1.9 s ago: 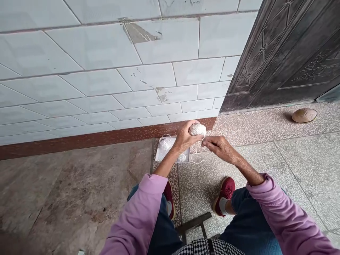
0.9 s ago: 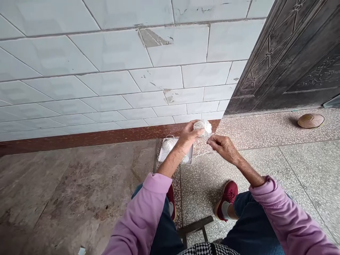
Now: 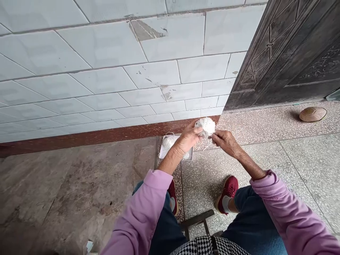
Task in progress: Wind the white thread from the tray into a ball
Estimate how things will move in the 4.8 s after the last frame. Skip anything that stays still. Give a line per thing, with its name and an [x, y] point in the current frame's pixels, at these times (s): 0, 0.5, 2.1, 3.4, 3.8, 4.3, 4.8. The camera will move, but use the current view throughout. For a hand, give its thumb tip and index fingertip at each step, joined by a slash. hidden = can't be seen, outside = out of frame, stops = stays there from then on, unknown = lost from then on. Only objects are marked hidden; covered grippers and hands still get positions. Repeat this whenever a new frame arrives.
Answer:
large white thread ball: [206, 127] [205, 136] hidden [213, 145] [211, 141] [207, 139] [208, 138]
left hand: [203, 128]/[204, 122] [209, 137]/[209, 132] unknown
right hand: [210, 135]/[213, 143] [213, 133]/[221, 139] [260, 125]/[261, 130] [218, 134]/[213, 135] [214, 142]/[210, 140] [202, 151]/[205, 136] [205, 147]/[210, 133]

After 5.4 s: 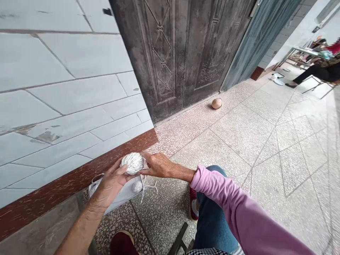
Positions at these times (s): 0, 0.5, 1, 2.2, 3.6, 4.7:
large white thread ball: [133, 164] [128, 164] [123, 164] [121, 161] [130, 171] [122, 165]

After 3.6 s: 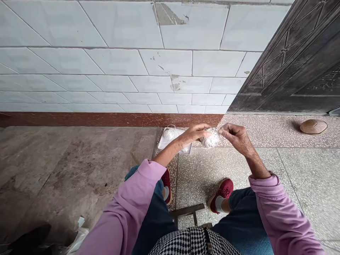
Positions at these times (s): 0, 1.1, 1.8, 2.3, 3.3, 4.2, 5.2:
large white thread ball: [211, 137] [207, 129] [185, 109] [159, 100] [206, 114] [160, 99] [212, 122]
left hand: [211, 134]/[213, 131] [209, 135]/[210, 125] [174, 100]/[191, 99] [137, 90]/[156, 83] [201, 108]/[205, 107] [147, 94]/[158, 93] [209, 118]/[211, 113]
right hand: [218, 130]/[226, 137] [212, 135]/[215, 141] [218, 132]/[216, 132] [232, 130]/[236, 134] [216, 120]/[214, 125] [241, 134]/[248, 141] [211, 131]/[209, 119]

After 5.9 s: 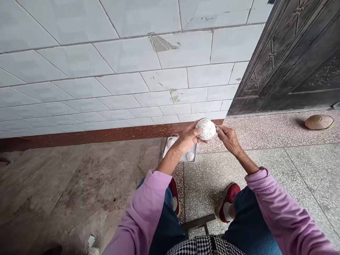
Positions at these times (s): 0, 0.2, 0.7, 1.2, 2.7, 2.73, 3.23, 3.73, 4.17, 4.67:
large white thread ball: [206, 129] [207, 131] [203, 130] [213, 146] [203, 128] [202, 127] [174, 113] [175, 114] [160, 119] [160, 137]
left hand: [202, 129]/[208, 121] [206, 134]/[209, 122] [209, 133]/[203, 123] [212, 149]/[216, 140] [201, 130]/[204, 124] [200, 128]/[203, 122] [169, 114]/[171, 108] [170, 115]/[174, 106] [152, 114]/[161, 111] [150, 132]/[159, 123]
right hand: [215, 127]/[214, 133] [214, 128]/[215, 136] [205, 142]/[204, 146] [222, 134]/[227, 140] [209, 134]/[212, 142] [209, 136]/[212, 143] [223, 135]/[223, 140] [224, 138]/[227, 144] [255, 140]/[257, 146] [313, 182]/[326, 196]

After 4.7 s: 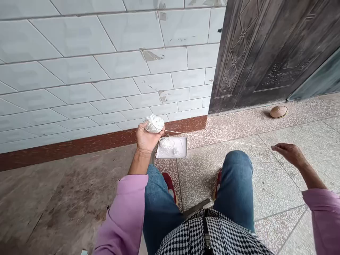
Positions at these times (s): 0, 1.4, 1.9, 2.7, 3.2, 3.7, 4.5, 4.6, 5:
large white thread ball: [155, 125] [204, 140] [218, 158] [200, 173] [205, 160] [206, 161] [206, 169] [208, 171] [204, 174]
left hand: [147, 120]/[153, 114] [203, 141]/[208, 130] [219, 165]/[220, 148] [200, 184]/[205, 166] [207, 167]/[210, 153] [205, 164]/[210, 152] [211, 180]/[213, 165] [212, 181]/[216, 167] [211, 187]/[212, 170]
right hand: [270, 145]/[280, 154] [222, 141]/[220, 144] [224, 144]/[224, 143] [211, 161]/[210, 163] [215, 158]/[218, 165] [220, 158]/[221, 163] [223, 185]/[227, 192] [225, 180]/[227, 188] [225, 185]/[223, 193]

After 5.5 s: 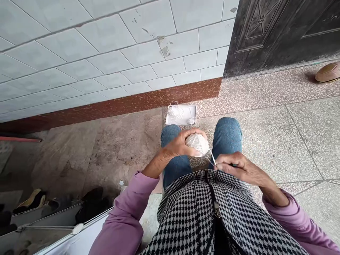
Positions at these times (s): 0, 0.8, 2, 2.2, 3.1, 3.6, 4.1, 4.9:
large white thread ball: [197, 145] [190, 153] [189, 161] [188, 159] [186, 129] [184, 132] [182, 131] [197, 151]
left hand: [203, 160]/[207, 143] [196, 168]/[199, 149] [189, 171]/[196, 157] [191, 170]/[196, 156] [179, 123]/[188, 122] [177, 127]/[186, 125] [174, 127]/[184, 125] [200, 148]/[200, 145]
right hand: [217, 161]/[217, 169] [209, 145]/[213, 152] [223, 134]/[233, 144] [235, 129]/[247, 139] [242, 137]/[242, 136] unknown

